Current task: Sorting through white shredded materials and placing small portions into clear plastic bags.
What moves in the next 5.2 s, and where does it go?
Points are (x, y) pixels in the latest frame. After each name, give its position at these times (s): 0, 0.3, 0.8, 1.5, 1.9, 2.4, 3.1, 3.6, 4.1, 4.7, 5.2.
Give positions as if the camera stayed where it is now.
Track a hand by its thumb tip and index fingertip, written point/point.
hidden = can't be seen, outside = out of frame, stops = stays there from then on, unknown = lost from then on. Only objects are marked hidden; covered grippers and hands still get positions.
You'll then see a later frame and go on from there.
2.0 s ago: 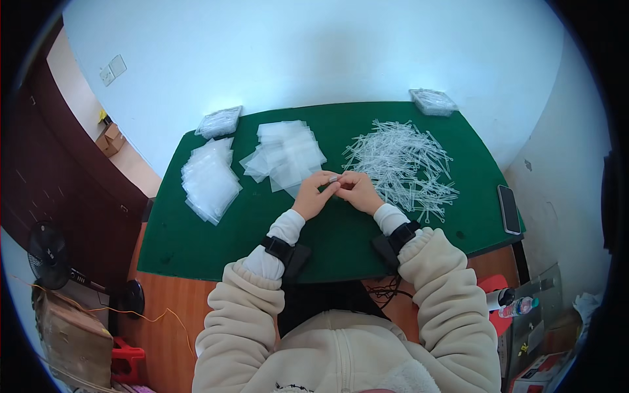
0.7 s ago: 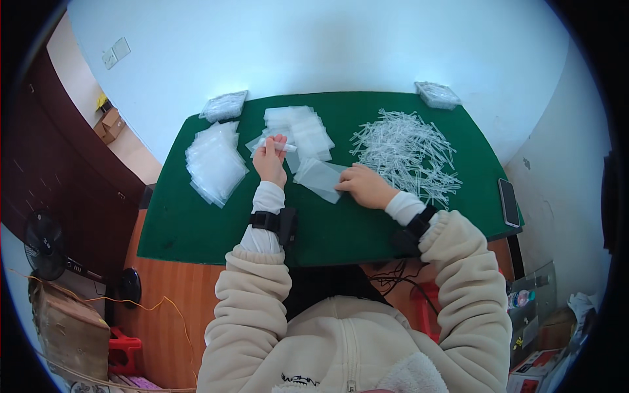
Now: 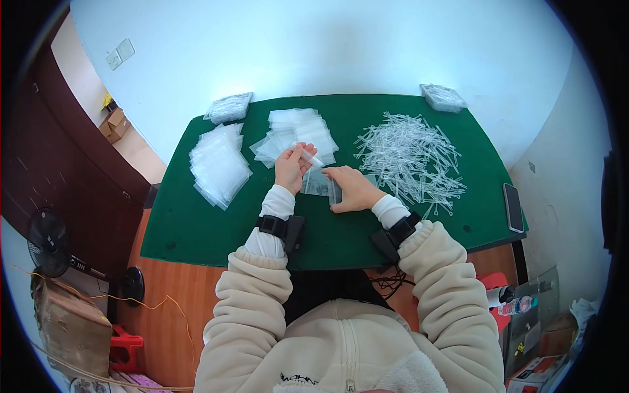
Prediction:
clear zip bag: (344, 185) (332, 174) (322, 168) (341, 212) (342, 212) (342, 205) (331, 170) (331, 182) (331, 171) (336, 169) (327, 167)
bundle of white plastic ties: (309, 157) (314, 156) (331, 163) (339, 198) (337, 199) (340, 199) (331, 170) (331, 180) (331, 168) (336, 167) (325, 165)
left hand: (298, 144)/(304, 144) (301, 144)/(306, 143) (321, 153)/(327, 154) (346, 182)/(352, 186) (344, 180)/(350, 183) (331, 194)/(330, 191) (324, 158)/(323, 157) (322, 158)/(323, 162) (313, 149)/(315, 158) (316, 150)/(317, 159) (317, 153)/(315, 146)
right hand: (334, 205)/(323, 172) (332, 185)/(340, 148) (331, 179)/(345, 142) (339, 169)/(339, 174) (338, 171)/(341, 175) (340, 174)/(344, 177) (352, 153)/(346, 161) (341, 169)/(343, 175) (352, 153)/(356, 165) (362, 146)/(363, 156) (337, 179)/(340, 150)

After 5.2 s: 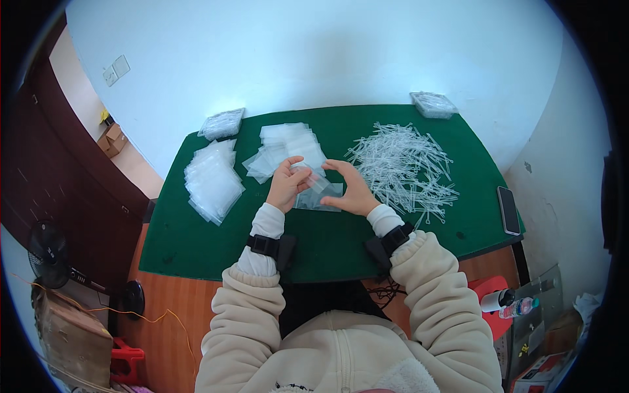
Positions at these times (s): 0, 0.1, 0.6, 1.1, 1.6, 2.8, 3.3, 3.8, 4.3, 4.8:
clear zip bag: (316, 181) (318, 181) (317, 167) (319, 195) (321, 184) (338, 203) (338, 199) (341, 201) (334, 209) (335, 200)
bundle of white plastic ties: (314, 179) (316, 180) (314, 168) (318, 193) (321, 183) (338, 203) (337, 201) (340, 202) (334, 209) (334, 203)
left hand: (306, 168)/(305, 161) (309, 170)/(308, 159) (289, 160)/(290, 152) (309, 172)/(308, 176) (304, 169)/(303, 177) (327, 183)/(325, 185) (320, 185)/(319, 183) (324, 184)/(321, 184) (326, 189)/(324, 187) (316, 183)/(315, 182)
right hand: (327, 192)/(328, 164) (327, 191)/(329, 162) (330, 189)/(328, 175) (327, 190)/(327, 189) (341, 167)/(344, 176) (336, 178)/(336, 179) (339, 177)/(338, 174) (344, 176)/(346, 176) (334, 185)/(336, 185) (345, 176)/(347, 176)

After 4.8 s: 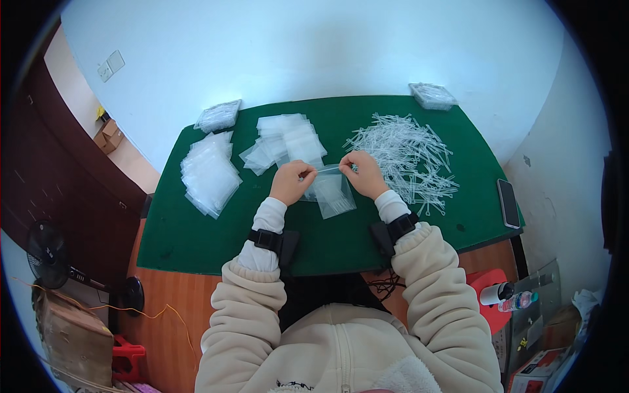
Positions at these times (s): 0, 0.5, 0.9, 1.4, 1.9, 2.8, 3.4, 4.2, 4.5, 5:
clear zip bag: (333, 192) (340, 200) (338, 191) (343, 188) (337, 193) (337, 198) (340, 195) (338, 195) (331, 205) (334, 195)
left hand: (314, 175)/(312, 174) (323, 179)/(321, 179) (317, 177)/(315, 177) (321, 178)/(323, 174) (326, 177)/(325, 178) (324, 176)/(322, 180) (320, 179)/(318, 179) (318, 181)/(313, 180) (324, 183)/(321, 182) (317, 178)/(314, 178)
right hand: (344, 167)/(345, 167) (335, 178)/(337, 178) (344, 166)/(348, 166) (344, 160)/(342, 163) (338, 165)/(336, 168) (334, 169)/(335, 173) (337, 170)/(337, 168) (341, 172)/(344, 172) (332, 179)/(334, 179) (341, 171)/(343, 170)

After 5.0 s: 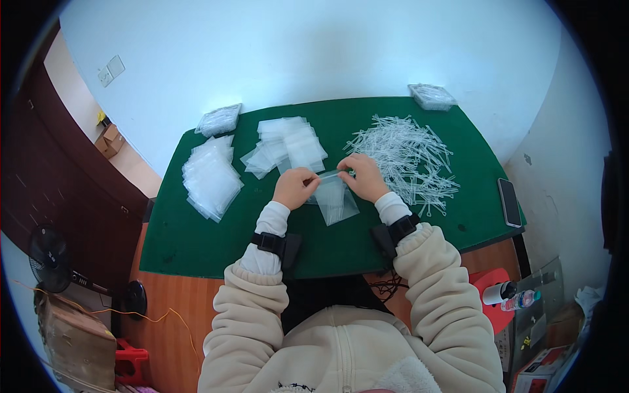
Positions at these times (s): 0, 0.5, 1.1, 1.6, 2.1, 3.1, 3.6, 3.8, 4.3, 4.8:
clear zip bag: (335, 197) (340, 200) (346, 190) (350, 199) (339, 202) (342, 193) (344, 203) (344, 202) (345, 195) (333, 207)
bundle of white plastic ties: (334, 199) (339, 202) (348, 194) (350, 200) (340, 204) (343, 196) (345, 203) (345, 202) (346, 197) (333, 207)
left hand: (318, 181)/(315, 181) (322, 183)/(318, 182) (319, 189)/(320, 184) (329, 189)/(337, 183) (328, 184)/(327, 186) (319, 181)/(320, 185) (325, 185)/(322, 183) (325, 185)/(322, 183) (322, 186)/(317, 186) (325, 185)/(323, 184)
right hand: (341, 173)/(344, 173) (342, 177)/(343, 176) (348, 161)/(348, 168) (336, 171)/(336, 176) (337, 167)/(337, 176) (342, 165)/(343, 168) (332, 184)/(334, 180) (334, 182)/(336, 181) (344, 172)/(347, 172) (334, 181)/(335, 179)

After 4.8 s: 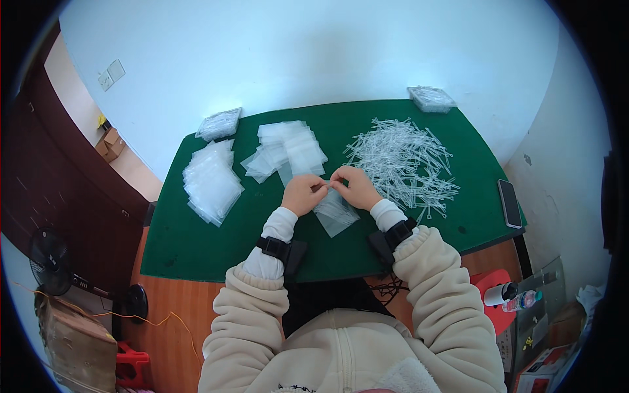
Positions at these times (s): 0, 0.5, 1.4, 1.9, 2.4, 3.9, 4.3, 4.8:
clear zip bag: (334, 210) (339, 197) (331, 200) (322, 186) (333, 193) (224, 204) stops
bundle of white plastic ties: (334, 210) (339, 199) (331, 201) (322, 188) (333, 194) (224, 204) stops
white plastic loop tie: hidden hidden hidden hidden hidden (348, 168) (340, 168) (333, 174)
left hand: (326, 188)/(323, 187) (317, 183)/(314, 184) (322, 180)/(317, 182) (309, 168)/(310, 172) (308, 191)/(307, 193) (264, 172)/(256, 163) (327, 171)/(326, 166) (330, 173)/(333, 171)
right hand: (334, 184)/(336, 182) (345, 172)/(347, 173) (345, 169)/(349, 169) (341, 176)/(342, 177) (347, 166)/(347, 168) (359, 171)/(356, 172) (346, 172)/(344, 170) (333, 180)/(333, 179)

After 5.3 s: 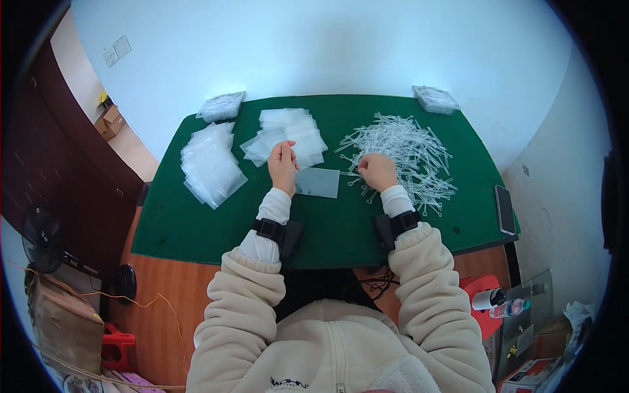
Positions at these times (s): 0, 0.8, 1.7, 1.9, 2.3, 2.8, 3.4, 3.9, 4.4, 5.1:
white plastic loop tie: (292, 157) (306, 154) (329, 175) (329, 175) (328, 175) (315, 170) (315, 170) (315, 172) (319, 173) (328, 180)
white plastic loop tie: (352, 175) (328, 166) (332, 169) (332, 169) (330, 171) (316, 170) (316, 170) (317, 172) (320, 173) (329, 180)
white plastic loop tie: hidden hidden hidden hidden hidden (352, 176) (349, 179) (347, 166) (334, 169) (333, 174)
left hand: (286, 143)/(294, 144) (307, 152)/(314, 149) (332, 169)/(340, 173) (332, 168)/(341, 172) (332, 168)/(341, 171) (318, 160)/(326, 164) (315, 159)/(324, 162) (317, 161)/(324, 164) (321, 162)/(329, 166) (333, 167)/(340, 173)
right hand: (360, 168)/(361, 167) (343, 167)/(343, 169) (336, 164)/(335, 151) (338, 163)/(336, 149) (336, 164)/(335, 153) (354, 157)/(350, 153) (352, 178)/(350, 180) (346, 168)/(347, 167) (338, 164)/(338, 162) (340, 161)/(340, 158)

